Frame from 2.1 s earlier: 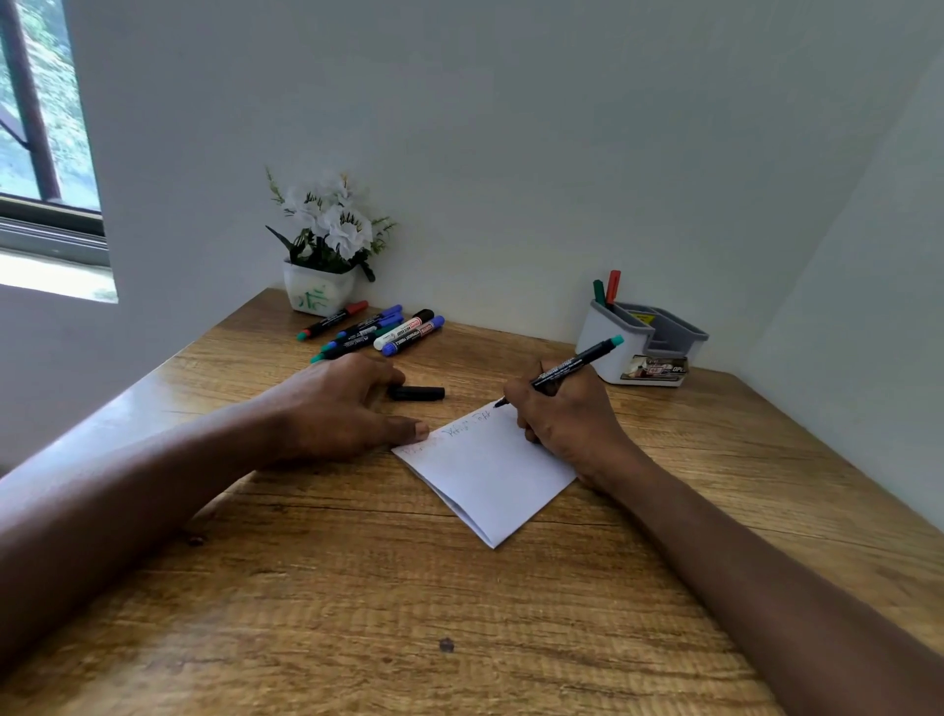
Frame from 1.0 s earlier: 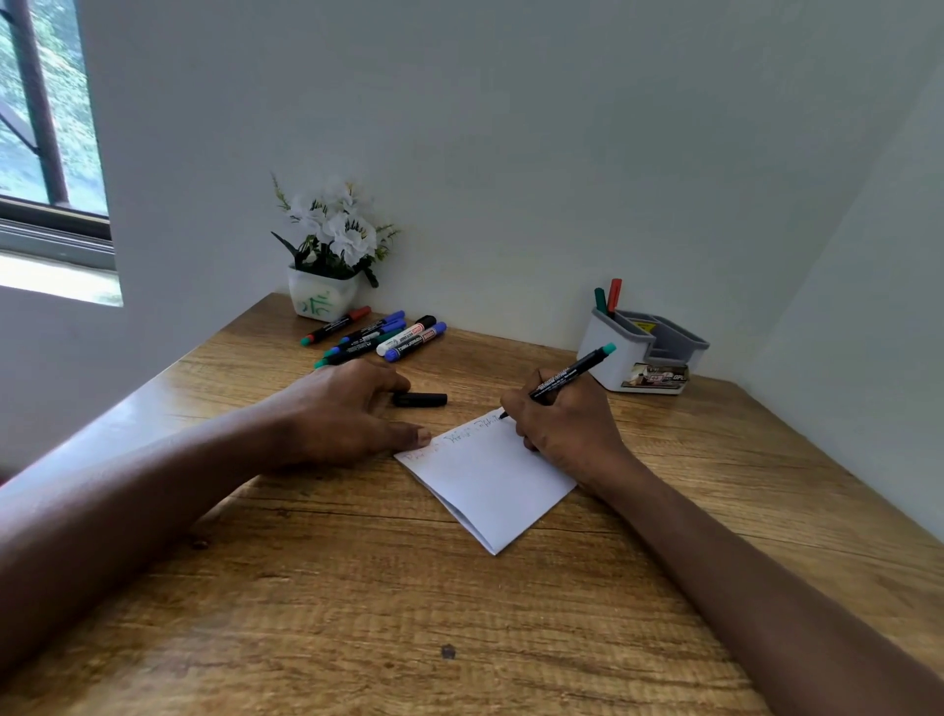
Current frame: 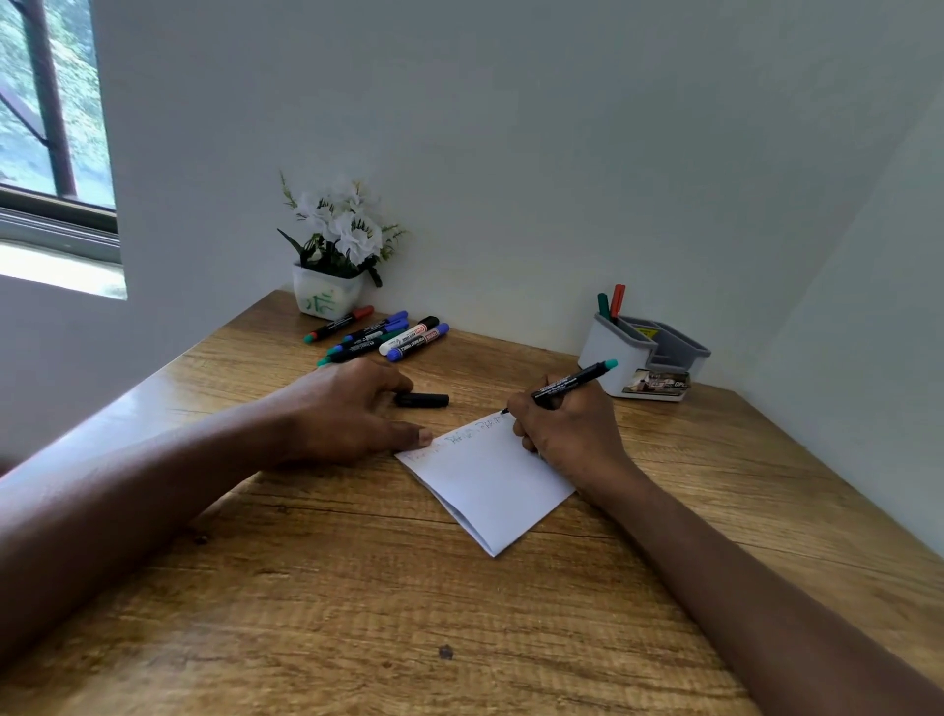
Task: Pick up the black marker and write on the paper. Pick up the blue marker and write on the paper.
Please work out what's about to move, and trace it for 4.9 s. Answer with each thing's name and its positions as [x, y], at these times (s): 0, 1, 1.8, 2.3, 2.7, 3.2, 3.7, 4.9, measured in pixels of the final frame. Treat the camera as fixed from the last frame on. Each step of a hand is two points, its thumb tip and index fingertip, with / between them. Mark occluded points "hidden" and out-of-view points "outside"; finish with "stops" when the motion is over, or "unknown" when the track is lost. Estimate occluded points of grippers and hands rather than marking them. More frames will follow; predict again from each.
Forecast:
black marker with teal end: [561, 387] [560, 387] [534, 387] [537, 381] [537, 345] [604, 343] [643, 278] [614, 310]
slim black marker cap: [422, 400] [427, 380] [464, 395] [470, 390] [520, 335] [640, 298] [660, 239] hidden
left hand: [434, 425]/[421, 375] [423, 384]/[438, 372] [453, 403]/[459, 397] [457, 393]/[459, 389] [444, 400]/[440, 366] [453, 420]/[452, 385] stops
right hand: [511, 397]/[520, 413] [510, 372]/[496, 368] [486, 370]/[499, 392] [490, 367]/[496, 387] [537, 333]/[517, 334] [603, 336]/[603, 322] [645, 277]/[667, 214] [433, 340]/[415, 324]

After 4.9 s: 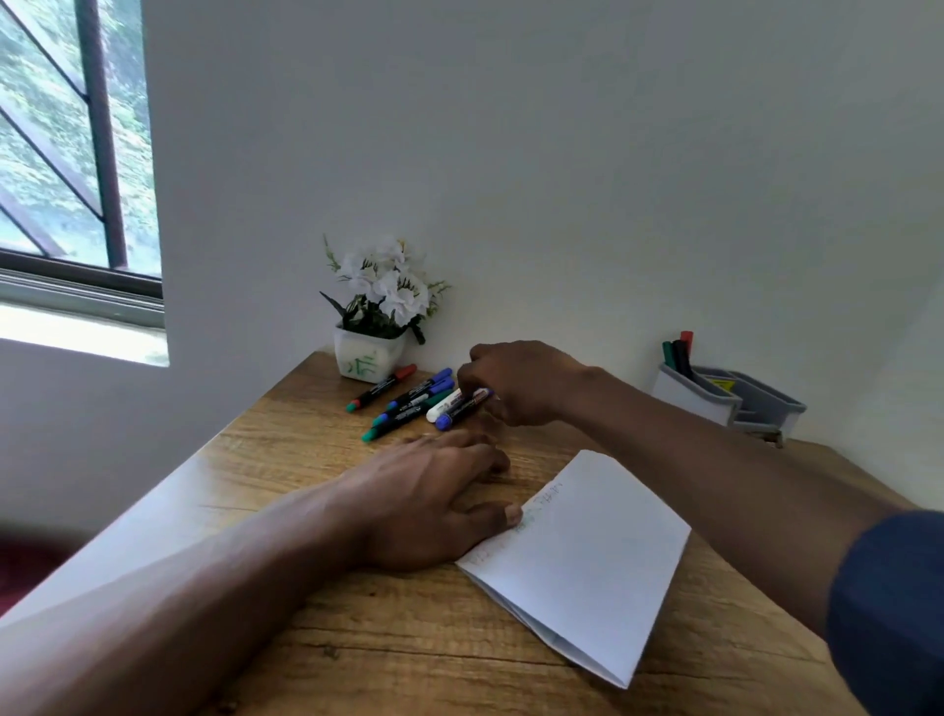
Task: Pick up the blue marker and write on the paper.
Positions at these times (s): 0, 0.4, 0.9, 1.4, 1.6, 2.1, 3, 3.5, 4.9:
blue marker: [465, 407] [488, 409] [574, 393] [545, 436] [552, 436] [554, 444] [625, 391] [603, 463] [587, 459]
blue marker cap: hidden hidden [516, 431] [487, 450] [503, 447] [496, 479] [464, 477] [451, 473] [451, 473]
folded white paper: [584, 561] [584, 561] [584, 561] [584, 561] [584, 561] [584, 561] [584, 561] [536, 588] [522, 611]
left hand: [522, 506]/[519, 457] [522, 508]/[519, 456] [521, 465]/[511, 358] [515, 471]/[514, 438] [517, 465]/[519, 438] [498, 468]/[545, 453] [485, 458]/[448, 421] [503, 493]/[444, 420] [492, 513]/[459, 440]
right hand: [484, 402]/[463, 385] [502, 412]/[493, 392] [559, 386]/[555, 396] [544, 413]/[531, 439] [553, 409]/[545, 439] [553, 415]/[555, 450] [623, 380]/[594, 376] [585, 463]/[568, 448] [533, 472]/[549, 492]

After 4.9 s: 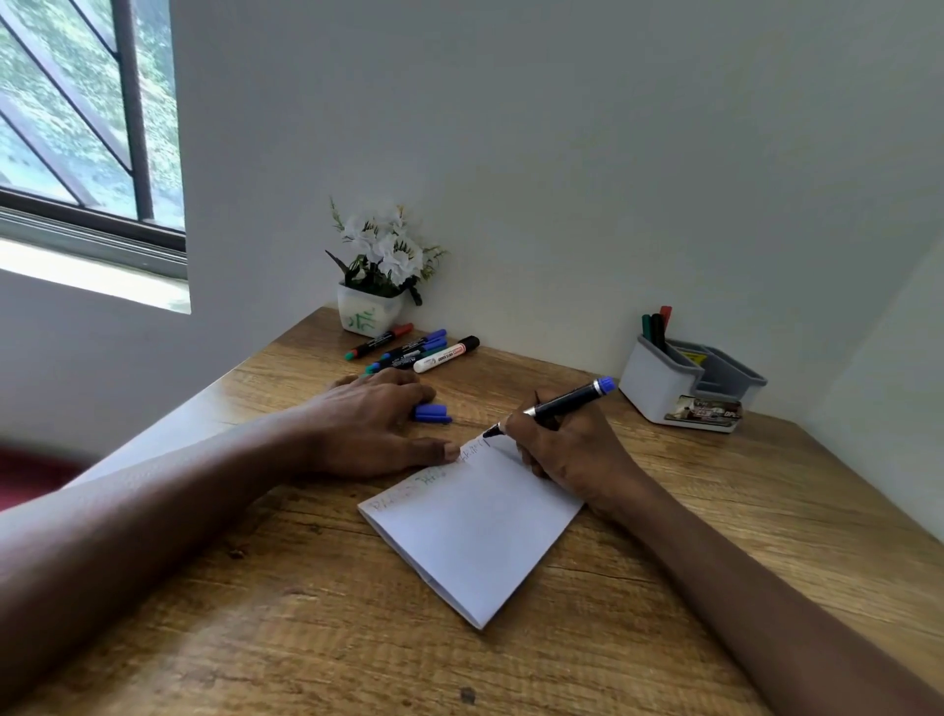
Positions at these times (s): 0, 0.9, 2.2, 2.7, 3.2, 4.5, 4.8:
blue marker: [550, 409] [550, 414] [555, 409] [560, 409] [563, 408] [603, 398] [573, 407]
blue marker cap: [431, 413] [431, 413] [431, 413] [431, 413] [431, 413] [456, 383] [468, 397]
left hand: [460, 445]/[441, 388] [460, 444]/[441, 388] [460, 443]/[442, 388] [458, 443]/[442, 389] [459, 443]/[442, 387] [456, 399]/[472, 377] [466, 406]/[486, 387]
right hand: [500, 415]/[512, 433] [501, 418]/[519, 432] [507, 415]/[533, 432] [511, 415]/[533, 429] [517, 412]/[532, 426] [546, 385]/[529, 385] [528, 395]/[513, 396]

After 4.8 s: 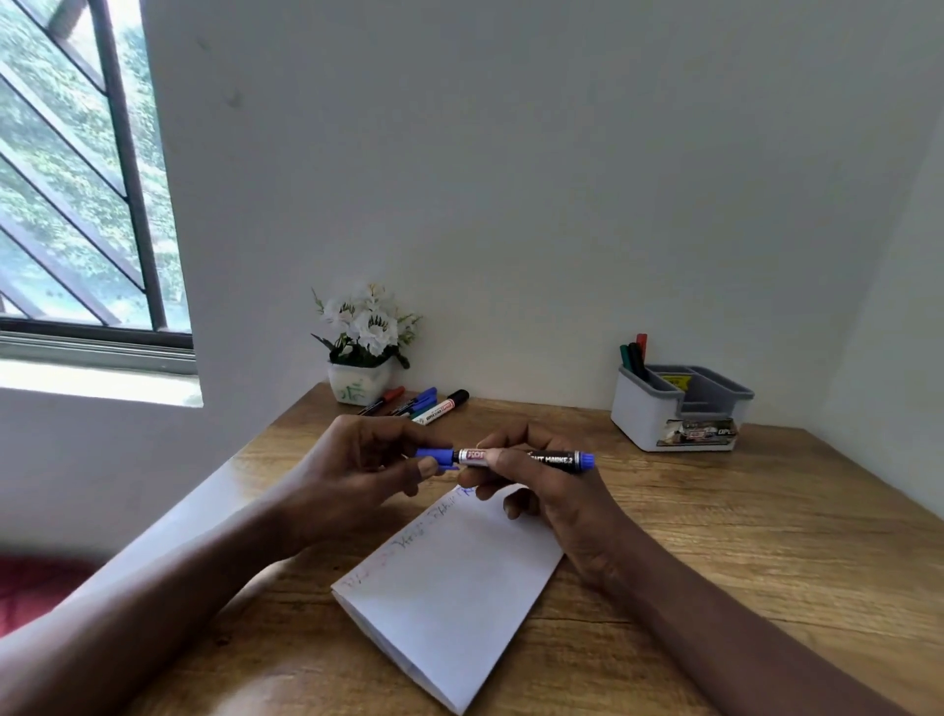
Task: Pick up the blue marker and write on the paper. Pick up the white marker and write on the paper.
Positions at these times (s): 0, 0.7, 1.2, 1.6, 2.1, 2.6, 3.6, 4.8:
blue marker: [512, 459] [513, 452] [597, 412] [684, 312] [645, 364] stops
blue marker cap: [435, 458] [438, 465] [600, 360] [711, 269] [646, 349] hidden hidden hidden
white marker: [441, 407] [441, 407] [441, 407] [441, 407] [441, 407] [441, 407] [505, 379] [520, 447]
short black marker cap: hidden hidden hidden hidden hidden hidden [488, 421] [452, 489]
left hand: [435, 466]/[454, 445] [451, 471]/[454, 459] [445, 495]/[447, 460] [450, 494]/[457, 463] [450, 496]/[458, 464] [449, 495]/[456, 459] [442, 470]/[446, 413] [451, 482]/[484, 465]
right hand: [488, 449]/[480, 450] [475, 437]/[470, 457] [600, 387]/[581, 376] [681, 307]/[725, 245] [649, 360]/[645, 334] [541, 360]/[528, 355] [491, 404]/[502, 392] [496, 439]/[491, 465]

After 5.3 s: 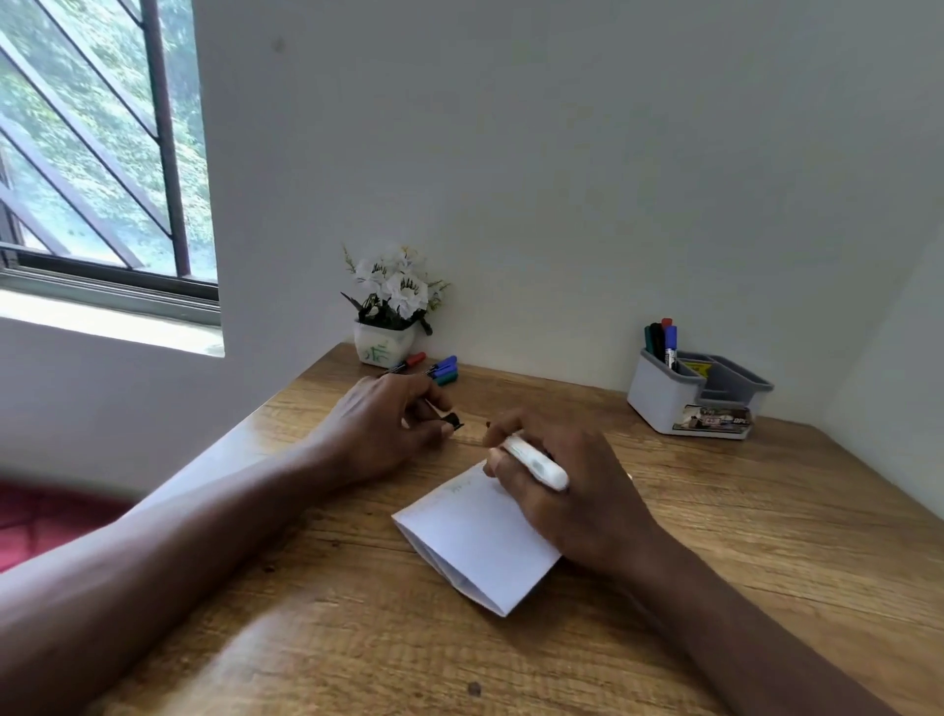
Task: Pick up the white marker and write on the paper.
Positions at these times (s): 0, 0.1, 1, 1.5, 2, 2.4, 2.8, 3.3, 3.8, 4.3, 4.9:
white marker: [531, 459] [521, 474] [525, 466] [503, 460] [500, 460] [498, 466] [499, 464] [508, 461] [509, 458] [510, 455] [516, 454]
folded white paper: [487, 531] [486, 530] [513, 488] [503, 488] stops
left hand: [451, 427]/[450, 404] [453, 424]/[449, 408] [446, 467]/[436, 397] stops
right hand: [490, 452]/[485, 443] [467, 488]/[480, 458] [483, 447]/[461, 459] [451, 481]/[463, 485] [444, 474]/[460, 485] [446, 485]/[462, 490] [448, 482]/[461, 486] [455, 477]/[471, 483] [456, 475]/[469, 478] [460, 469]/[478, 480] [464, 468]/[483, 481]

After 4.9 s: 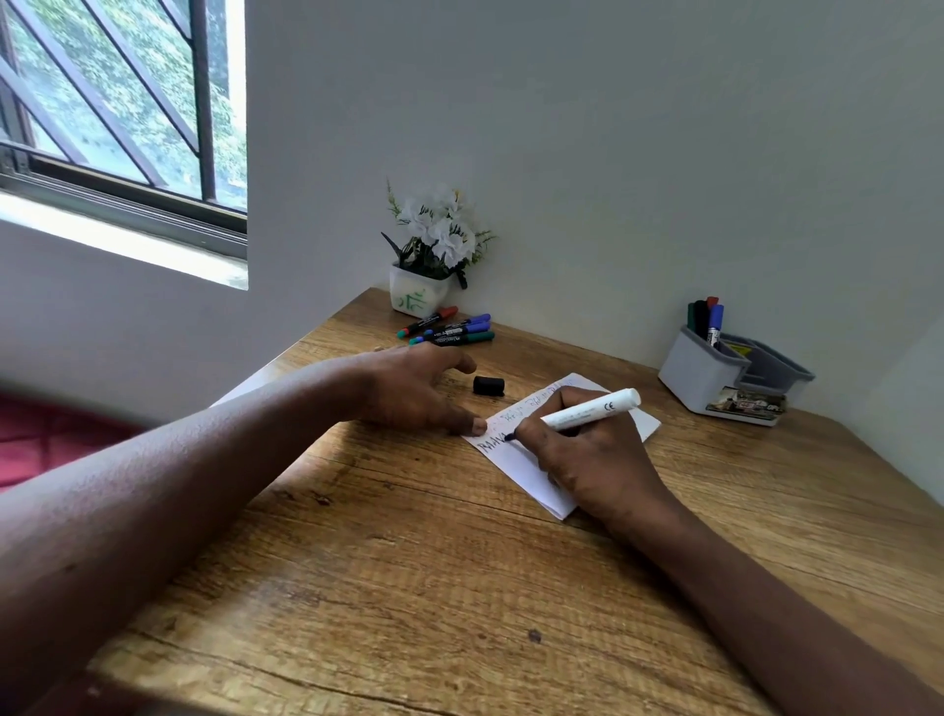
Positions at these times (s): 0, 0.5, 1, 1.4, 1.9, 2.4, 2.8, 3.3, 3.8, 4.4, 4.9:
white marker: [574, 415] [578, 410] [596, 406] [600, 395] [601, 394] [603, 390] [613, 384] [626, 381] [676, 359] [828, 291] [764, 338]
short black marker cap: [488, 385] [488, 385] [488, 385] [491, 383] [494, 383] [527, 379] [533, 370] [559, 362] [702, 310] [856, 258] [767, 323]
left hand: [487, 421]/[479, 360] [486, 423]/[480, 361] [488, 419]/[484, 358] [497, 390]/[505, 368] [489, 390]/[509, 376] [520, 374]/[522, 367] [524, 364]/[523, 366] [535, 370]/[526, 355] [503, 407]/[496, 368] [518, 405]/[532, 387] [521, 401]/[537, 383]
right hand: [512, 424]/[531, 439] [519, 415]/[533, 431] [539, 398]/[541, 406] [590, 363]/[543, 376] [584, 380]/[542, 386] [588, 368]/[563, 384] [598, 368]/[566, 383] [611, 355]/[591, 366] [682, 350]/[688, 327] [820, 298]/[848, 272] [767, 350]/[771, 353]

